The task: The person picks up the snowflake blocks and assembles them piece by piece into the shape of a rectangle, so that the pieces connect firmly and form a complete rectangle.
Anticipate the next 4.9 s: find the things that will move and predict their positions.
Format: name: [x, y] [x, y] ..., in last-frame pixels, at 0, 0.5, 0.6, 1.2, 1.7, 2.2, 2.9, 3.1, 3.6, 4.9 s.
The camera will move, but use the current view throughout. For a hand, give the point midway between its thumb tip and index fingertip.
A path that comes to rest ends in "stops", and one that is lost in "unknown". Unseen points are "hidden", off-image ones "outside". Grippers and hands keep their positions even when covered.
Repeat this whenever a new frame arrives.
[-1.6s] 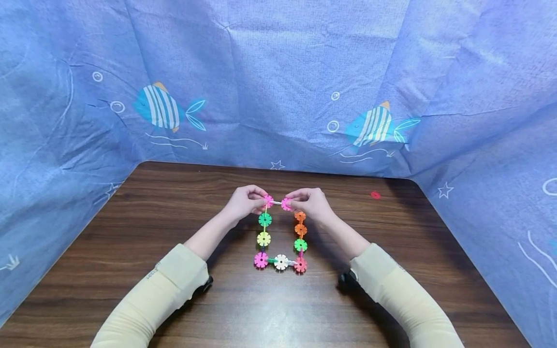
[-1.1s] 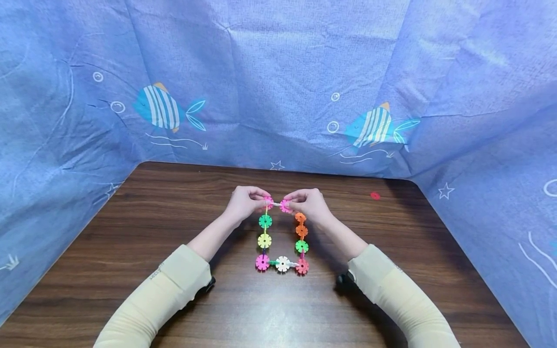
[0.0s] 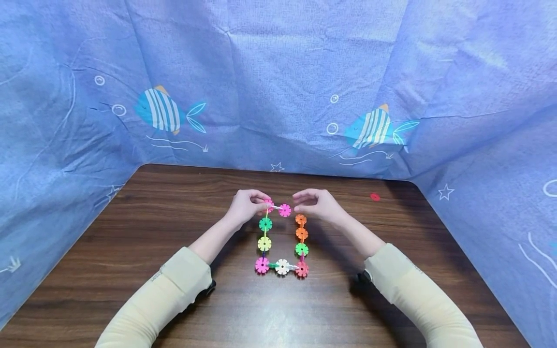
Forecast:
single red snowflake block: [375, 197] [375, 197] [375, 197] [375, 197] [375, 197] [375, 196] [373, 204] [372, 205] [370, 207] [326, 196]
right hand: [294, 204] [320, 196] [328, 195] [361, 194] [377, 197] [379, 200] [372, 204] [370, 207] [366, 210] [323, 198]

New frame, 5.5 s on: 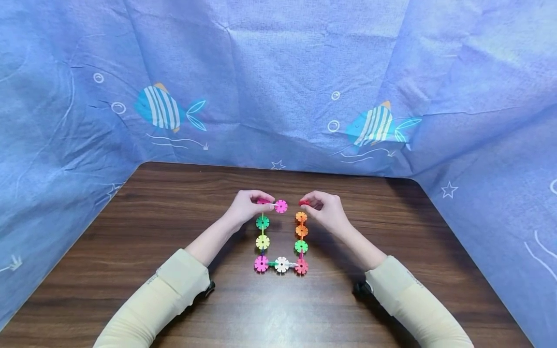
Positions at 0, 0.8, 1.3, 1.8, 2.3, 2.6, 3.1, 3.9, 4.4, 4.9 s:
single red snowflake block: [305, 202] [296, 205] [295, 204] [293, 206] [293, 207] [293, 207] stops
right hand: [302, 205] [296, 209] [294, 208] [293, 211] [294, 212] [295, 216] [298, 218] [298, 211] stops

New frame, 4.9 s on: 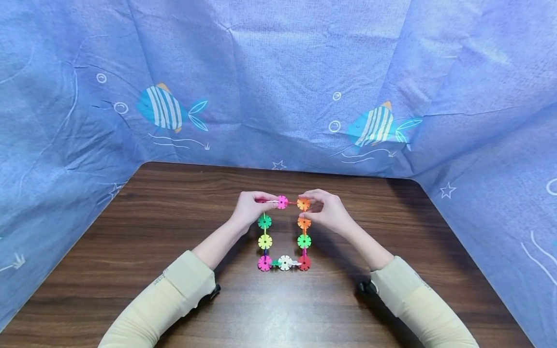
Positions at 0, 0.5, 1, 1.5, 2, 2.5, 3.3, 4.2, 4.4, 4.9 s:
multicolored snowflake block frame: [285, 233] [283, 234] [282, 237] [281, 239] [286, 239] [295, 229] [294, 225] [293, 224] [292, 223] [286, 218]
single red snowflake block: [292, 203] [292, 204] [293, 206] [294, 209] [303, 211] [316, 208] [321, 211] [321, 228] [320, 227] [312, 225]
left hand: [278, 202] [282, 203] [289, 208] [293, 210] [284, 203] [268, 223] [261, 233] [263, 205] [262, 204] [260, 199]
right hand: [300, 208] [299, 206] [302, 204] [301, 208] [310, 210] [324, 208] [329, 214] [322, 226] [320, 226] [315, 223]

